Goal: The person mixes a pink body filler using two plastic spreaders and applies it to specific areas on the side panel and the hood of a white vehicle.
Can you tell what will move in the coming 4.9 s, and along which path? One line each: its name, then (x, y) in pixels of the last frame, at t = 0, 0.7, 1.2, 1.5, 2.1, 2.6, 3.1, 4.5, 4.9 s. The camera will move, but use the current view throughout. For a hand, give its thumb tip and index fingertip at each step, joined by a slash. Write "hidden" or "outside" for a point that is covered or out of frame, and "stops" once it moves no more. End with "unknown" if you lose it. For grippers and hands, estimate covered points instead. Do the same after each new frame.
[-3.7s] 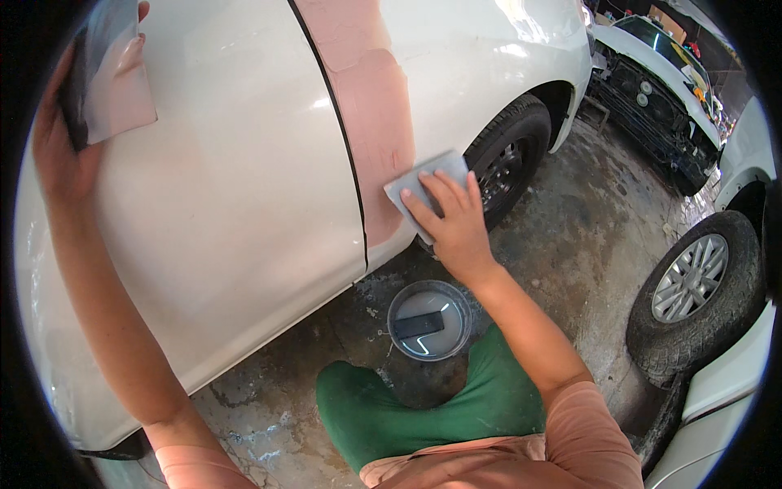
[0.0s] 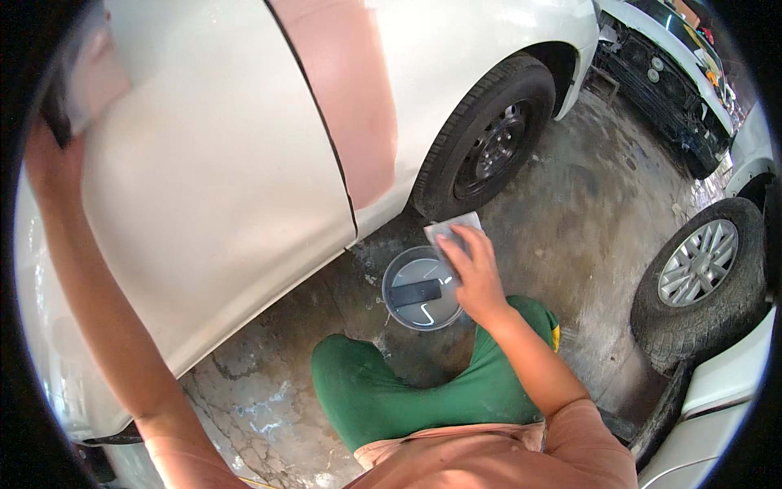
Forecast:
large dark-stained filler spreader: hidden (377, 287) (420, 253) (192, 137) (120, 17) (120, 23) (113, 26) stops
small light gray filler spreader: (456, 242) (477, 279) (487, 265) (479, 244) outside outside outside outside (394, 20)
right hand: (456, 268)/(439, 238) (482, 299)/(463, 282) (483, 299)/(464, 278) (490, 269)/(470, 236) outside outside outside outside (409, 41)/(366, 7)

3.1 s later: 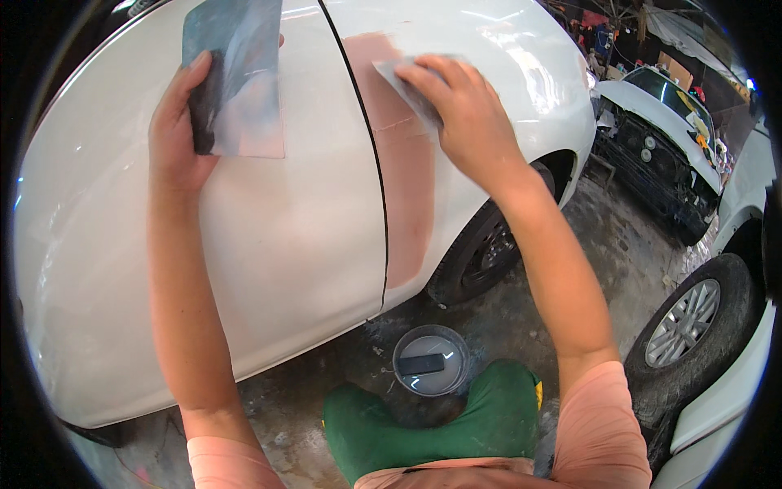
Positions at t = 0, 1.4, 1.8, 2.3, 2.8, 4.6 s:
small light gray filler spreader: (422, 88) (403, 64) (452, 159) (395, 61) (387, 64) (442, 333)
right hand: (436, 102)/(408, 74) (429, 79)/(398, 55) (459, 175)/(436, 146) (419, 70)/(380, 46) (409, 73)/(374, 48) (440, 351)/(429, 330)

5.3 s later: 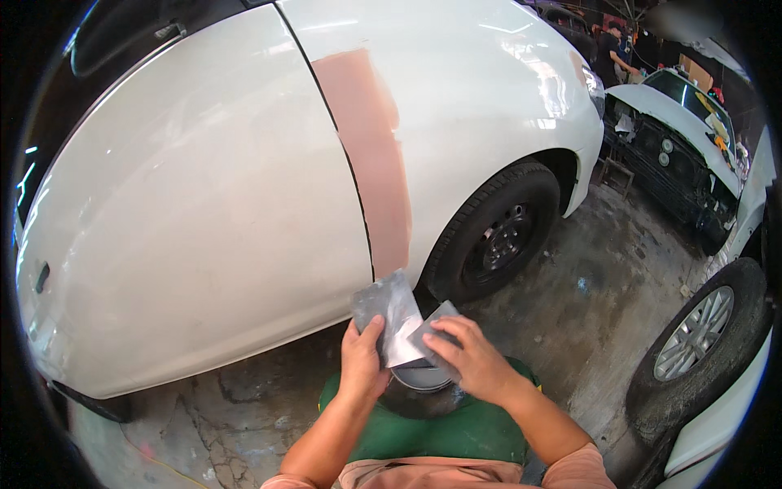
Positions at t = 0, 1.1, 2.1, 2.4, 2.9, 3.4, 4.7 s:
large dark-stained filler spreader: (389, 318) (223, 134) (227, 177) (344, 225) (590, 37) (652, 44) outside
small light gray filler spreader: (439, 336) (422, 185) (566, 372) (566, 339) (687, 114) (696, 106) (661, 32)
left hand: (376, 313)/(378, 303) (195, 128)/(231, 111) (213, 161)/(236, 167) (312, 199)/(333, 213) (574, 19)/(570, 38) (650, 36)/(643, 43) outside
right hand: (448, 357)/(428, 336) (427, 202)/(412, 180) (556, 388)/(565, 366) (564, 375)/(573, 333) (705, 150)/(672, 86) (715, 124)/(693, 96) (666, 38)/(650, 17)

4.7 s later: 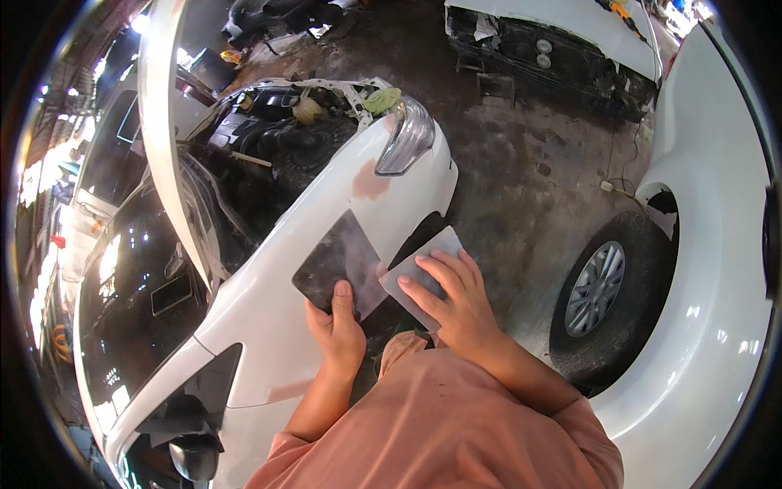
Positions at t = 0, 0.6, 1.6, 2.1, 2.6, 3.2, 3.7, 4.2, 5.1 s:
large dark-stained filler spreader: (342, 265) (301, 149) (293, 159) (298, 158) (293, 160) (293, 162) (294, 161) (293, 162) (295, 167)
small light gray filler spreader: (425, 276) (435, 253) (377, 201) (374, 202) (381, 200) (383, 210) (390, 209) (388, 197) (381, 217)
left hand: (343, 285)/(332, 264) (288, 145)/(286, 139) (284, 152)/(297, 159) (285, 147)/(304, 153) (281, 153)/(300, 156) (282, 153)/(296, 145) (282, 154)/(302, 165) (287, 152)/(295, 145) (284, 157)/(298, 165)
right hand: (424, 309)/(400, 284) (453, 251)/(440, 246) (360, 219)/(368, 194) (356, 220)/(363, 196) (365, 222)/(371, 195) (370, 233)/(374, 205) (380, 232)/(382, 204) (375, 220)/(383, 190) (366, 239)/(371, 210)

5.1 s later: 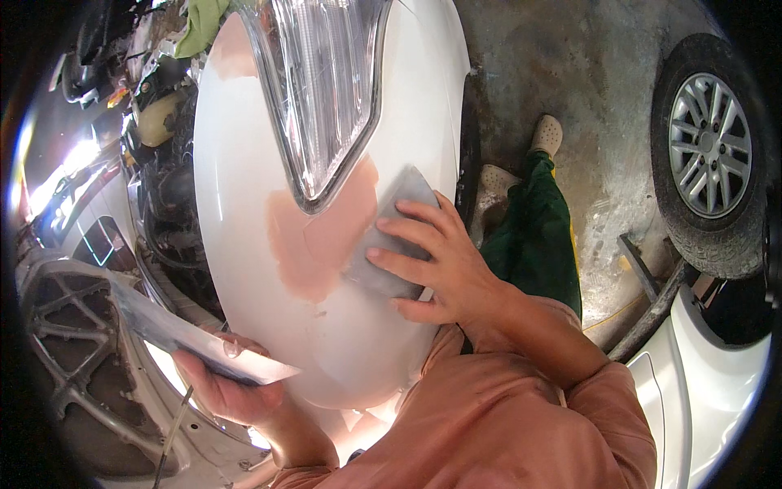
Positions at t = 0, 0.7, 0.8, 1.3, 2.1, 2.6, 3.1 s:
large dark-stained filler spreader: (195, 339) (279, 316) (294, 332) (156, 249) (170, 226) stops
small light gray filler spreader: (396, 237) (460, 304) (469, 301) (409, 267) (359, 252) (371, 284) (383, 271)
left hand: (171, 358)/(192, 330) (280, 367)/(231, 318) (301, 380)/(255, 329) (127, 287)/(131, 244) (134, 252)/(148, 212) stops
right hand: (399, 298)/(369, 257) (452, 373)/(428, 330) (454, 376)/(431, 332) (391, 331)/(372, 285) (334, 295)/(327, 237) (361, 333)/(339, 289) (379, 323)/(355, 284)

